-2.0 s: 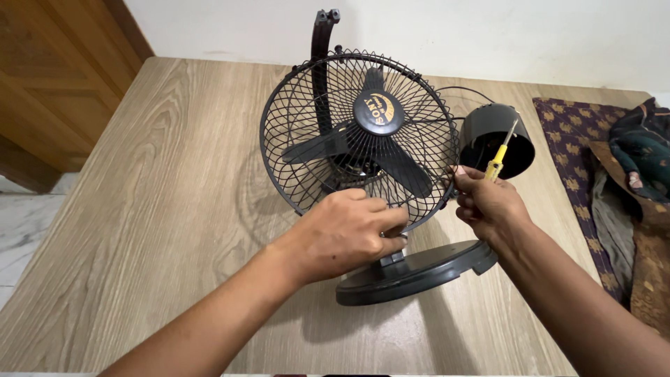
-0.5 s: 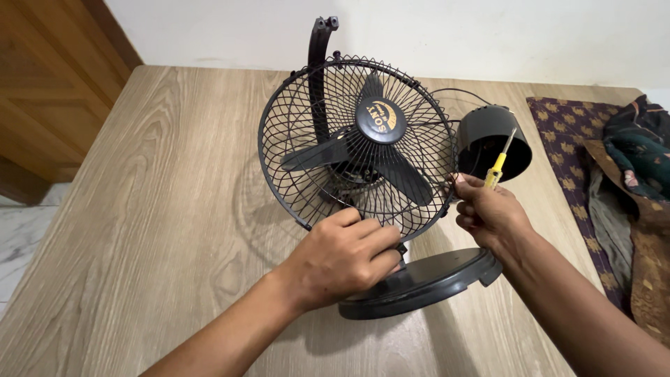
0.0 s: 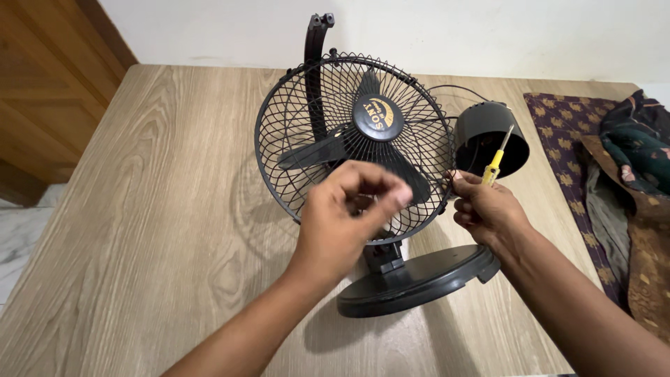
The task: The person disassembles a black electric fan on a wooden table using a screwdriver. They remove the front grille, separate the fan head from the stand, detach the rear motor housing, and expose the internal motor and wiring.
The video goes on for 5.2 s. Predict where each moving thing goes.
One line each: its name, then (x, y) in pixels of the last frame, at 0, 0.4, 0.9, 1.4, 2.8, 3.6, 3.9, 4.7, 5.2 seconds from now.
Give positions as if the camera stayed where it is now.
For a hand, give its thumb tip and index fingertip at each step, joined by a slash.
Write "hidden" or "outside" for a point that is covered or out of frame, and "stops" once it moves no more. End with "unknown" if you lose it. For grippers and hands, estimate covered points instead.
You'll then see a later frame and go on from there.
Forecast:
yellow and red screwdriver: (493, 167) (492, 167) (490, 168) (545, 141) (551, 184) (535, 215) (521, 190) (458, 175) (445, 177)
small black plastic clamp: (427, 197) (454, 152) (482, 110) (487, 124) (496, 172) (492, 221) hidden hidden hidden
left hand: (404, 194)/(397, 189) (432, 152)/(437, 154) (473, 106)/(474, 102) (483, 115)/(480, 111) (480, 88)/(469, 91) (473, 93)/(467, 87) (472, 95)/(467, 86) (294, 98)/(254, 118) (290, 106)/(288, 122)
right hand: (454, 178)/(451, 174) (455, 178)/(451, 174) (452, 171)/(450, 177) (524, 126)/(487, 141) (508, 170)/(505, 178) (497, 220)/(501, 226) (503, 185)/(495, 208) (446, 139)/(434, 161) (449, 133)/(409, 158)

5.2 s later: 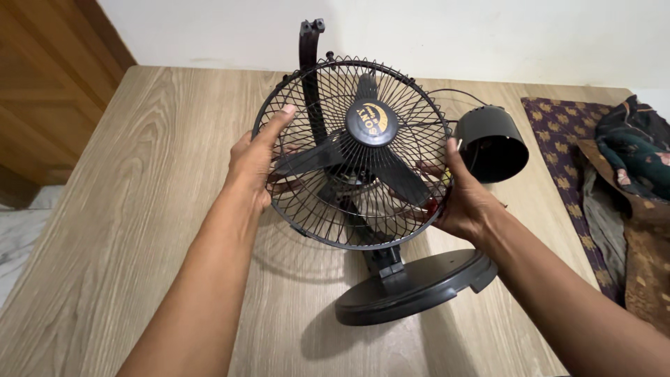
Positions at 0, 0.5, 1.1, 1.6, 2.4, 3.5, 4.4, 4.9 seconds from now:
black fan head with wire grille: (352, 153) (355, 154) (382, 156) (394, 157) (420, 142) (408, 153) (394, 153) (393, 154)
black fan stand with round base: (393, 274) (393, 274) (384, 275) (379, 274) (286, 243) (278, 135) (281, 131) (280, 122)
yellow and red screwdriver: (446, 180) (446, 184) (462, 204) (460, 212) (486, 216) (471, 227) (454, 231) (462, 225)
left hand: (291, 109)/(289, 125) (291, 110)/(290, 127) (269, 165)/(314, 176) (379, 230)/(377, 244) (288, 205)/(291, 214) (281, 101)/(278, 92) (289, 95)/(288, 88) (274, 70)/(257, 72)
right hand: (451, 137)/(410, 162) (444, 148)/(429, 152) (474, 161)/(437, 171) (485, 173)/(440, 179) (522, 174)/(478, 164) (502, 191)/(476, 181) (481, 193)/(448, 190) (482, 187)/(454, 186)

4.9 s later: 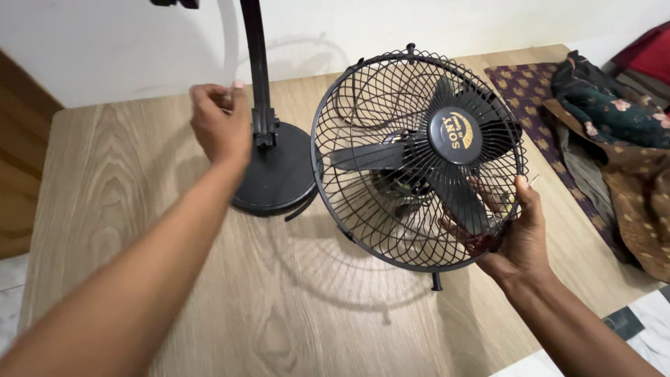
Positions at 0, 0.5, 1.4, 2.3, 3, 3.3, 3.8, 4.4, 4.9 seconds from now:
black fan head with wire grille: (419, 160) (422, 186) (413, 209) (396, 219) (409, 220) (409, 220) (407, 219) (403, 222) (401, 223)
yellow and red screwdriver: (502, 216) (523, 191) (496, 202) (482, 211) (521, 146) (504, 105) (470, 111) (464, 106) (453, 102)
left hand: (252, 89)/(229, 94) (353, 150)/(337, 167) (286, 177)/(306, 199) (276, 186)/(302, 200) (400, 125)/(363, 100) (458, 158)/(411, 97) (456, 173)/(402, 114) (449, 177)/(400, 113) (450, 178)/(400, 117)
right hand: (522, 177)/(477, 177) (517, 181)/(471, 179) (518, 175)/(449, 185) (480, 177)/(454, 197) (491, 147)/(489, 160) (471, 113)/(460, 114) (436, 114)/(432, 123) (435, 105)/(433, 123) (426, 93)/(425, 115)

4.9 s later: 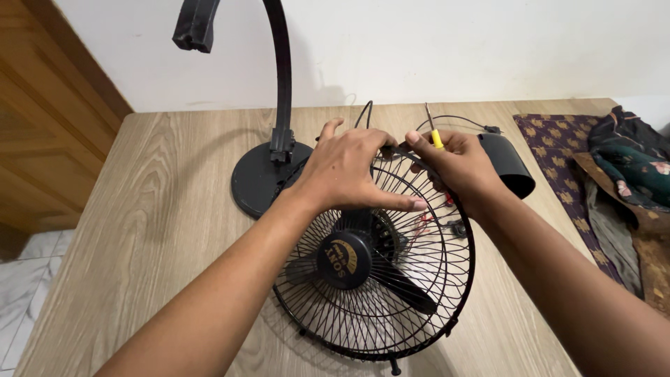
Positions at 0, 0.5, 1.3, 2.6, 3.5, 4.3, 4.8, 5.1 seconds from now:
black fan head with wire grille: (371, 253) (371, 253) (369, 250) (404, 220) stops
yellow and red screwdriver: (439, 147) (445, 146) (474, 338) (543, 205) (520, 173) (516, 159) (507, 157) (505, 152)
left hand: (416, 218)/(388, 154) (412, 215)/(388, 153) (411, 196)/(381, 148) (375, 143)/(323, 151) (363, 148)/(331, 129) (429, 152)/(370, 135) stops
right hand: (410, 135)/(413, 156) (417, 138)/(424, 157) (470, 319)/(437, 304) (504, 191)/(496, 202) (484, 169)/(469, 183) (477, 156)/(470, 165) (475, 154)/(470, 162) (475, 150)/(469, 160)

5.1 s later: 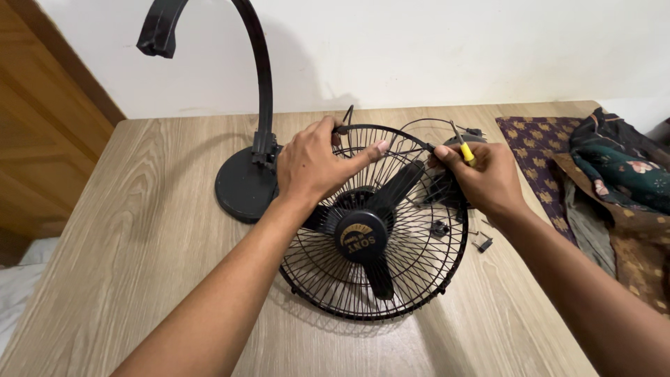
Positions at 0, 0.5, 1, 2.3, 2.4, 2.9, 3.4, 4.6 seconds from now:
black fan head with wire grille: (370, 222) (370, 224) (368, 225) (376, 217) (377, 213) (374, 209) stops
yellow and red screwdriver: (467, 154) (466, 140) (513, 173) (497, 223) (497, 201) (486, 169) (502, 189) (471, 144)
left hand: (386, 155)/(340, 137) (387, 156)/(339, 135) (381, 155)/(338, 141) (333, 155)/(296, 169) (325, 159)/(296, 178) (313, 174)/(283, 192) (318, 167)/(295, 174) (310, 165)/(291, 171)
right hand: (438, 152)/(435, 162) (437, 135)/(438, 146) (493, 148)/(473, 160) (480, 197)/(458, 211) (475, 179)/(458, 198) (463, 149)/(452, 176) (473, 165)/(461, 172) (447, 130)/(450, 165)

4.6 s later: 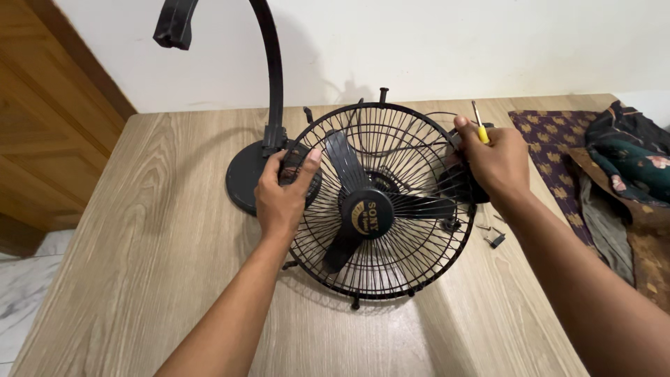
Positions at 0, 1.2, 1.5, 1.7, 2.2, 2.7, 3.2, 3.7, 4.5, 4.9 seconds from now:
black fan head with wire grille: (379, 201) (371, 200) (376, 196) (379, 188) (385, 188) (394, 192) stops
yellow and red screwdriver: (483, 136) (480, 259) (493, 222) (496, 195) (508, 197) (500, 251) (494, 258) (492, 250) (500, 248) (515, 241)
left hand: (319, 157)/(301, 163) (294, 170)/(288, 172) (279, 190)/(280, 188) (267, 195)/(295, 189) (285, 203)/(290, 193) (324, 214)/(306, 196) (331, 216)/(311, 196) (345, 217)/(324, 197) stops
right hand: (458, 121)/(460, 157) (468, 229)/(442, 231) (481, 193)/(453, 202) (481, 170)/(456, 182) (496, 169)/(470, 181) (488, 225)/(473, 227) (479, 235)/(468, 234) (479, 230)/(469, 231) (488, 227)/(477, 233) (508, 219)/(491, 223)

